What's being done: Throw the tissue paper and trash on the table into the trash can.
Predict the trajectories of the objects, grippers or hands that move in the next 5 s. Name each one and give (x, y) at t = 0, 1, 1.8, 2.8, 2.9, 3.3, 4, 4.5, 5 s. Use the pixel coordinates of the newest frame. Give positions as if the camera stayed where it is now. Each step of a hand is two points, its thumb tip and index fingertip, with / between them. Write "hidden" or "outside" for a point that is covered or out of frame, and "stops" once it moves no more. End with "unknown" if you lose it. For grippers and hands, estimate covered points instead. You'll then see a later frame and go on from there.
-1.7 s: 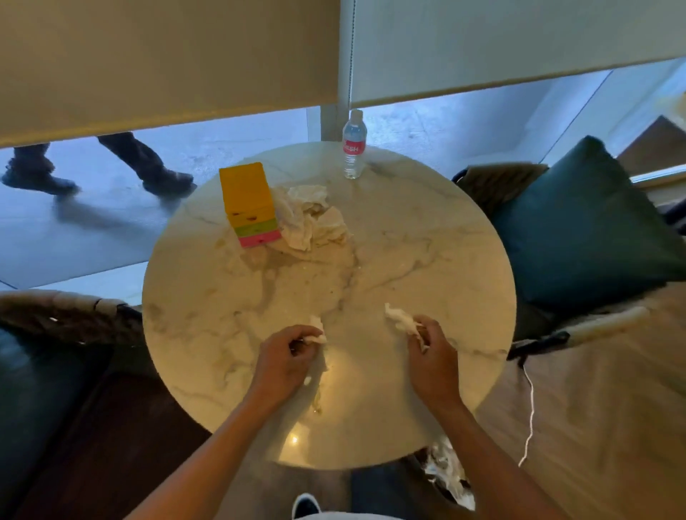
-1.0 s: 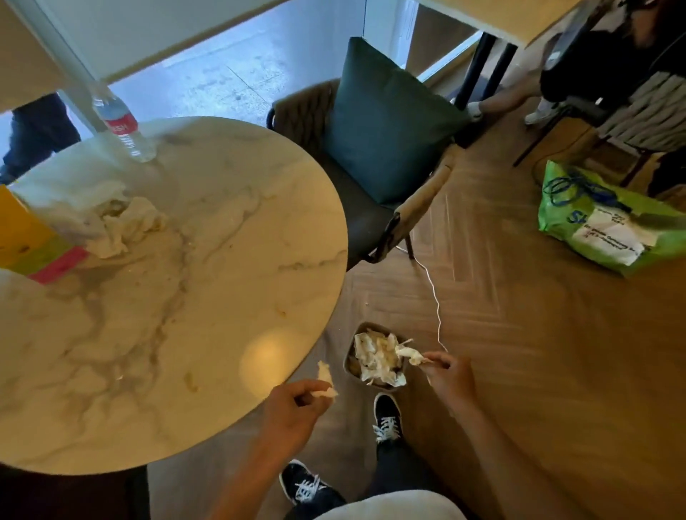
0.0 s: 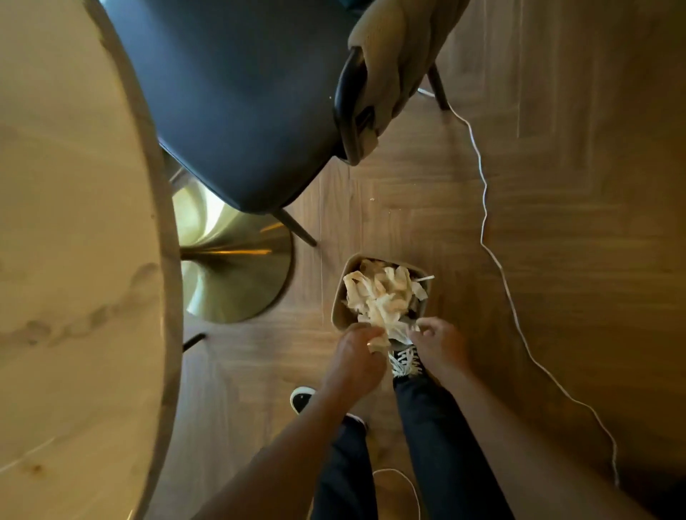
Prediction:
crumpled white tissue: outside outside outside outside outside outside outside (317, 460) (359, 311)
crumpled white tissue: outside outside outside outside outside outside (151, 490) (412, 406) (404, 323)
left hand: (376, 354)/(384, 330) outside/(283, 499) outside outside outside outside outside (305, 503)/(309, 453) (374, 351)/(377, 322)
right hand: (409, 329)/(411, 325) (314, 456)/(315, 425) outside outside outside outside outside (405, 443)/(397, 408) (405, 337)/(399, 320)

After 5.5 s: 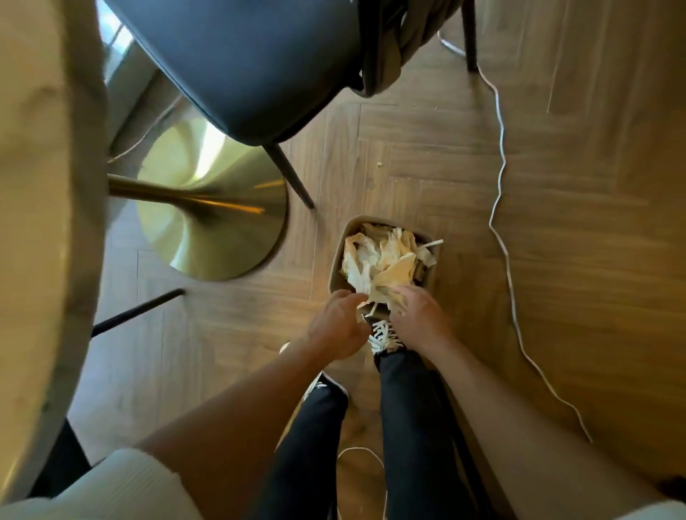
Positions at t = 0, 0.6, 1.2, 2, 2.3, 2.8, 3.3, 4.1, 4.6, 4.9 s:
crumpled white tissue: outside outside outside outside outside outside outside (302, 392) (362, 271) (364, 274)
small white tissue scrap: outside outside outside outside outside outside outside (411, 328) (386, 283) (382, 285)
left hand: (366, 322)/(366, 290) (253, 516)/(267, 462) outside outside outside outside outside (237, 473)/(267, 448) (364, 314)/(367, 281) (365, 304)/(367, 269)
right hand: (394, 309)/(391, 286) (307, 446)/(306, 397) outside outside outside outside outside (399, 410)/(402, 334) (396, 312)/(390, 274) (380, 312)/(379, 277)

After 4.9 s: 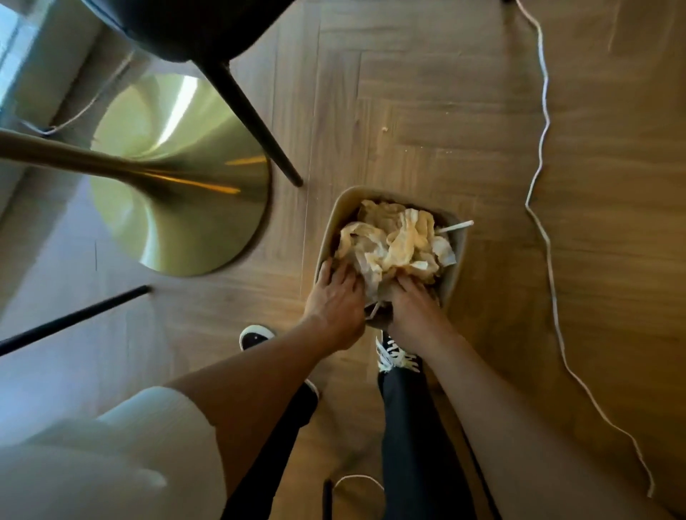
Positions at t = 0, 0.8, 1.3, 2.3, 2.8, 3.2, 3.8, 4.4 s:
right hand: (383, 322)/(381, 274) outside/(281, 373) unknown

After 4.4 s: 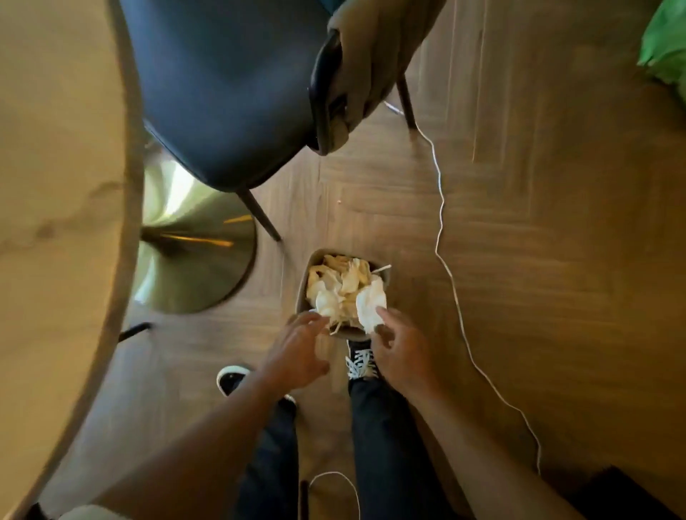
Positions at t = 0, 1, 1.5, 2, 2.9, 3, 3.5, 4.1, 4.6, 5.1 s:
small crumpled white tissue: outside outside outside outside outside outside outside outside outside (177, 448)
small crumpled white tissue: outside outside outside outside outside outside outside outside outside (211, 477)
left hand: (332, 364)/(327, 312) (317, 340)/(316, 316) outside outside outside outside outside outside outside outside/(136, 486)
right hand: (376, 329)/(377, 303) (353, 315)/(356, 293) (201, 451)/(205, 415) outside outside outside outside outside outside (204, 473)/(189, 468)

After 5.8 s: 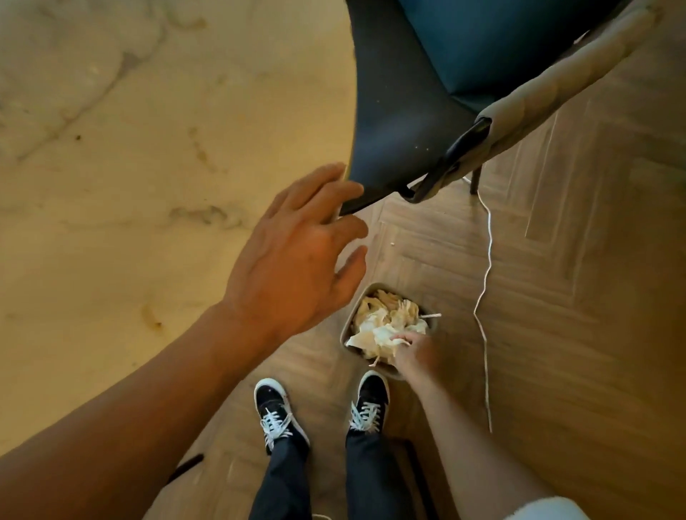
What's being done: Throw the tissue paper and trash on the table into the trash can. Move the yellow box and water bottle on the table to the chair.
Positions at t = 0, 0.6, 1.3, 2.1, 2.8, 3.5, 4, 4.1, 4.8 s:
small crumpled white tissue: (386, 337) (375, 322) (345, 374) hidden hidden hidden hidden hidden hidden
small crumpled white tissue: (394, 340) (382, 325) (352, 379) hidden hidden hidden hidden hidden hidden
left hand: (364, 250)/(360, 241) (357, 237)/(353, 238) (357, 266)/(356, 272) outside outside outside outside outside outside
right hand: (402, 347)/(388, 336) (368, 339)/(373, 327) (361, 354)/(358, 336) outside outside outside outside outside outside

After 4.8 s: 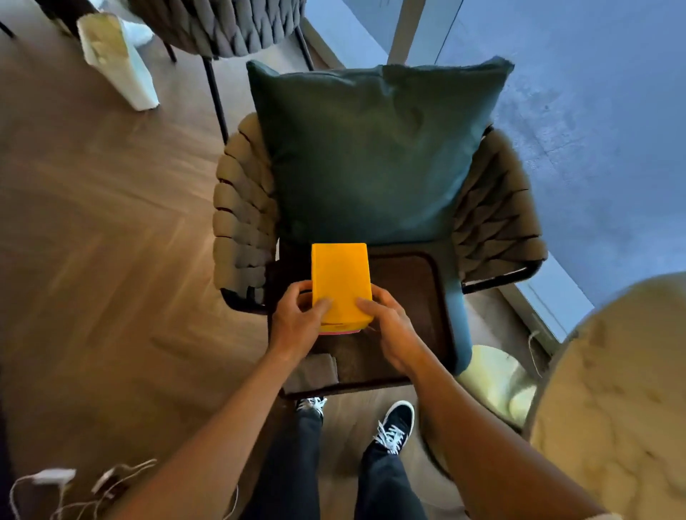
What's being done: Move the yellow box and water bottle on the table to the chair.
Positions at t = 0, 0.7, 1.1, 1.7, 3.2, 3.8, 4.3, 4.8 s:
yellow box with green and pink base: (341, 286) (301, 292) (301, 294) (298, 294) hidden hidden hidden hidden
left hand: (329, 292)/(314, 278) (283, 296)/(270, 286) (284, 299)/(271, 287) (284, 310)/(267, 296) outside outside outside outside
right hand: (357, 300)/(360, 286) (306, 300)/(311, 287) (308, 299)/(311, 288) (306, 296)/(323, 284) outside outside outside outside

